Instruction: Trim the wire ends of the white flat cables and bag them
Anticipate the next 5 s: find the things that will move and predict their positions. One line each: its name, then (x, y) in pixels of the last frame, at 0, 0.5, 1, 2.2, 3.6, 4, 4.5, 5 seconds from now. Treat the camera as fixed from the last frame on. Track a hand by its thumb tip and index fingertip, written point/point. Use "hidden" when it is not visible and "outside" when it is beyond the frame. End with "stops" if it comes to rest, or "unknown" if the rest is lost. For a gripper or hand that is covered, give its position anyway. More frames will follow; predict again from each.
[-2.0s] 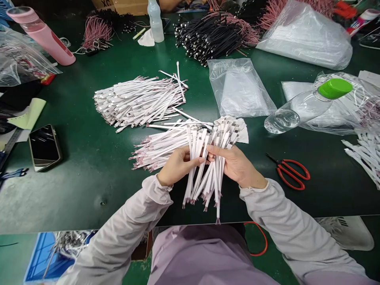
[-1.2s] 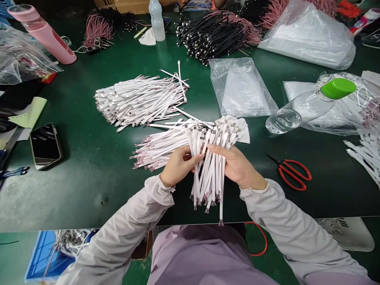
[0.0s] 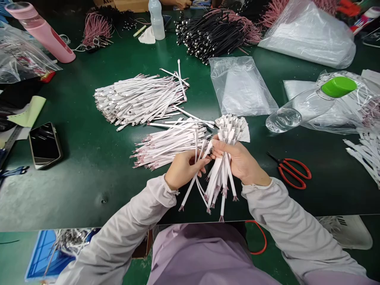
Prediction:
bundle of white flat cables: (223, 161) (227, 160) (227, 162) (230, 161) (223, 166) (224, 161) (275, 157) (268, 154)
clear plastic bag: (241, 87) (241, 87) (241, 87) (241, 87) (241, 87) (241, 87) (241, 87) (247, 76)
left hand: (211, 160)/(208, 161) (213, 156)/(205, 162) (211, 157)/(202, 162) (209, 152)/(204, 157) (213, 158)/(213, 162) (217, 162)/(217, 176) (242, 112)/(244, 107) (237, 100)/(242, 102)
right hand: (212, 141)/(215, 144) (209, 144)/(214, 152) (208, 149)/(216, 155) (213, 142)/(215, 150) (211, 146)/(212, 153) (214, 142)/(212, 150) (258, 135)/(261, 126) (263, 128)/(270, 118)

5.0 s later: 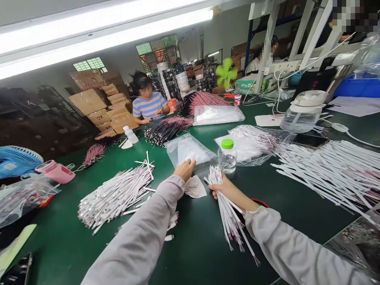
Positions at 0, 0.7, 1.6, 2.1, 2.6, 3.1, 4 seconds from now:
bundle of white flat cables: (226, 206) (222, 205) (220, 204) (202, 188) (202, 187) (204, 183) (205, 182)
clear plastic bag: (189, 150) (182, 152) (152, 94) (173, 168) (176, 180) (189, 182) (191, 181)
left hand: (187, 168)/(193, 167) (184, 164)/(189, 161) (120, 79)/(126, 84) (188, 140)/(181, 146) (190, 148)/(188, 152) (202, 173)/(202, 161) (192, 177)/(198, 180)
right hand: (207, 186)/(213, 173) (204, 187)/(209, 172) (205, 184)/(204, 181) (194, 169)/(194, 163) (196, 170)/(202, 171) (197, 172)/(202, 171) (193, 173)/(202, 178)

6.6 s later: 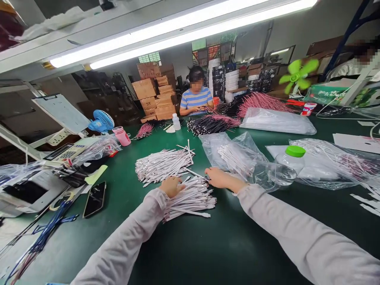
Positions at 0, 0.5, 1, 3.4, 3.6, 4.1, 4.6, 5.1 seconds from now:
bundle of white flat cables: (189, 199) (187, 199) (186, 200) (249, 192) (240, 191) (229, 213) (193, 212) (199, 220)
single white flat cable: (197, 174) (200, 173) (181, 168) hidden hidden hidden hidden hidden
left hand: (186, 186)/(182, 183) (181, 200)/(180, 192) (175, 194)/(179, 191) (192, 203)/(190, 185) (199, 196)/(204, 197) (215, 218)/(233, 207) (207, 209)/(209, 203) (209, 215)/(216, 220)
right hand: (211, 180)/(207, 177) (222, 171)/(216, 172) (196, 173)/(194, 173) (234, 185)/(237, 183) (232, 182)/(232, 189) (236, 207)/(228, 206) (224, 203)/(223, 200) (205, 208)/(209, 205)

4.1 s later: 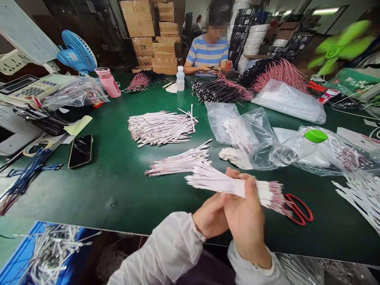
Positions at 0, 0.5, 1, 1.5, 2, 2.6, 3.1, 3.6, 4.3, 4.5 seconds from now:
bundle of white flat cables: (237, 185) (196, 180) (201, 187) (196, 182) (199, 183) (201, 184) (200, 178) (200, 178) (201, 181) (202, 181)
left hand: (224, 189)/(239, 180) (213, 179)/(212, 172) (214, 184)/(217, 188) (215, 185)/(211, 186) (213, 181)/(212, 182) (218, 182)/(216, 183) (215, 175)/(212, 177) (217, 180)/(211, 178) stops
right hand: (247, 180)/(237, 178) (232, 174)/(229, 172) (209, 177)/(211, 174) (208, 176)/(210, 174) (207, 175)/(207, 178) (214, 160)/(213, 164) (214, 160)/(214, 163) (212, 161)/(210, 166) (207, 166)/(211, 169) (208, 168)/(216, 174)

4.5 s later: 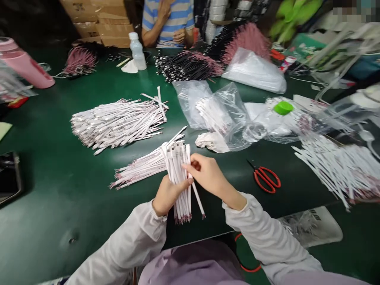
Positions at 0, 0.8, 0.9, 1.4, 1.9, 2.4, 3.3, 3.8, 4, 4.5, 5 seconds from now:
left hand: (193, 177)/(191, 175) (198, 175)/(195, 181) (196, 173)/(196, 176) (189, 177)/(186, 174) (188, 172)/(187, 175) (190, 174)/(188, 175) (190, 173)/(186, 173) (189, 174)/(186, 173) (184, 170)/(184, 170) (188, 174)/(184, 171) (185, 171)/(184, 170)
right hand: (184, 165)/(194, 169) (311, 155)/(314, 155) (300, 153)/(303, 153) (184, 153)/(188, 162) (185, 160)/(191, 163) (193, 148)/(198, 154) (185, 155)/(186, 160) (184, 157)/(181, 160) (183, 158)/(185, 162) (183, 160)/(187, 163) (188, 153)/(192, 160)

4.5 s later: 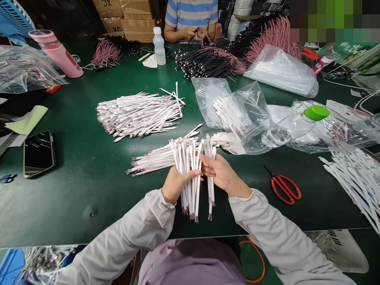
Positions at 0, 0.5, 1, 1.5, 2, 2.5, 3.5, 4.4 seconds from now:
left hand: (203, 170)/(198, 167) (199, 167)/(197, 166) (202, 169)/(199, 169) (200, 167)/(197, 167) (203, 169)/(198, 170) (197, 164)/(197, 164) stops
right hand: (199, 155)/(202, 159) (204, 149)/(207, 157) (200, 154)/(206, 161) (200, 152)/(202, 160) (198, 158)/(198, 162) (200, 152)/(200, 157) (197, 156)/(197, 158) (196, 157)/(199, 163)

